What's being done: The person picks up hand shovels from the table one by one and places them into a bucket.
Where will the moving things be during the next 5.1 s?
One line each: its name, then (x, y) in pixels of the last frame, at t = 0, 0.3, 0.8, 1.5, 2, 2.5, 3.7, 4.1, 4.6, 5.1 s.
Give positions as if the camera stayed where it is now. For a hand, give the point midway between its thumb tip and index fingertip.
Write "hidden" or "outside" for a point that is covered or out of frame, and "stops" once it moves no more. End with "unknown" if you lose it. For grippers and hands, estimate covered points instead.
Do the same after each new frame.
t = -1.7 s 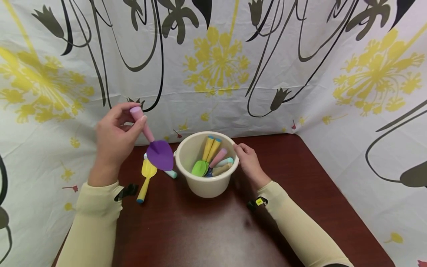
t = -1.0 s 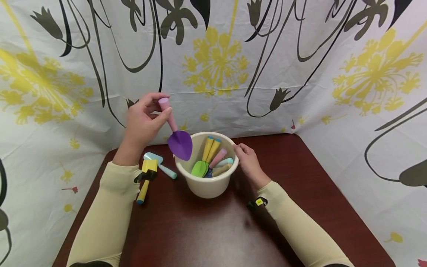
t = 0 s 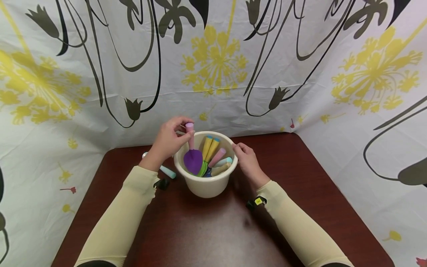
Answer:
left hand: (198, 128) (199, 131) (199, 135) (202, 135) (204, 135) (207, 137) (203, 135) (184, 129) (154, 160) (146, 186)

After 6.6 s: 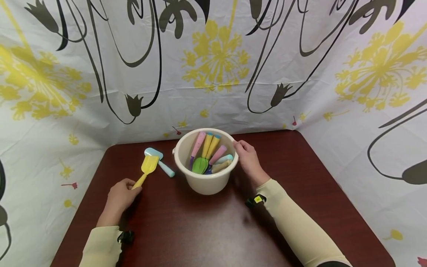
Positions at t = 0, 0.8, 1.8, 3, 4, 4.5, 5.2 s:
yellow shovel with blue-tipped handle: (143, 176) (139, 171) (133, 166) (132, 164) (139, 153) (142, 146) (164, 132)
left hand: (141, 187) (133, 175) (122, 162) (122, 148) (131, 131) (136, 119) (163, 104)

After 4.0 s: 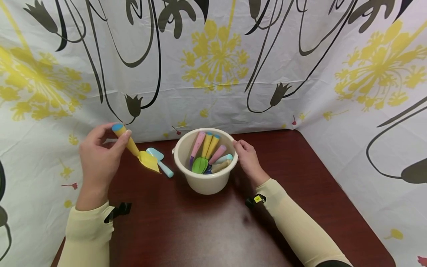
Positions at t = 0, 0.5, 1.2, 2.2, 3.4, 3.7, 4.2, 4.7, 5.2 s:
yellow shovel with blue-tipped handle: (138, 154) (142, 146) (164, 132) (190, 151) (198, 155) (198, 157) (203, 158) (206, 160) (207, 160)
left hand: (130, 131) (135, 119) (162, 104) (200, 132) (212, 143) (210, 150) (216, 153) (220, 154) (215, 150)

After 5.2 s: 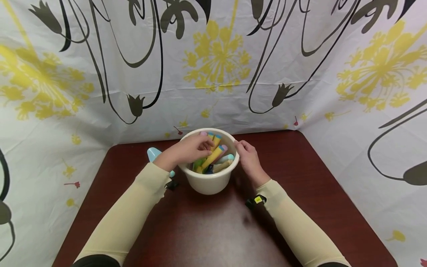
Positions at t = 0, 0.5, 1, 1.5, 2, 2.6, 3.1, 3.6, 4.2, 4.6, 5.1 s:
light blue shovel: (155, 156) (155, 156) (155, 156) (155, 156) (159, 160) (157, 161) (152, 167) (150, 165) (153, 158) (146, 154) (139, 160)
left hand: (217, 150) (189, 140) (171, 152) (171, 167) (175, 173) (178, 173) (178, 174) (175, 168) (168, 160) (162, 154) (154, 148)

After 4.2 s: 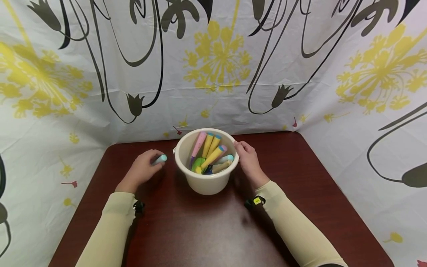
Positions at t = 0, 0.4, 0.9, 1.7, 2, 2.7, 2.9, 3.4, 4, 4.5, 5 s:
light blue shovel: (157, 161) (152, 157) (145, 162) (147, 154) (149, 150) (162, 140) (171, 136) (185, 131) (197, 139) (201, 146) (199, 151)
left hand: (167, 160) (162, 154) (153, 147) (144, 139) (146, 133) (160, 117) (169, 115) (187, 109) (203, 120) (207, 130) (208, 137)

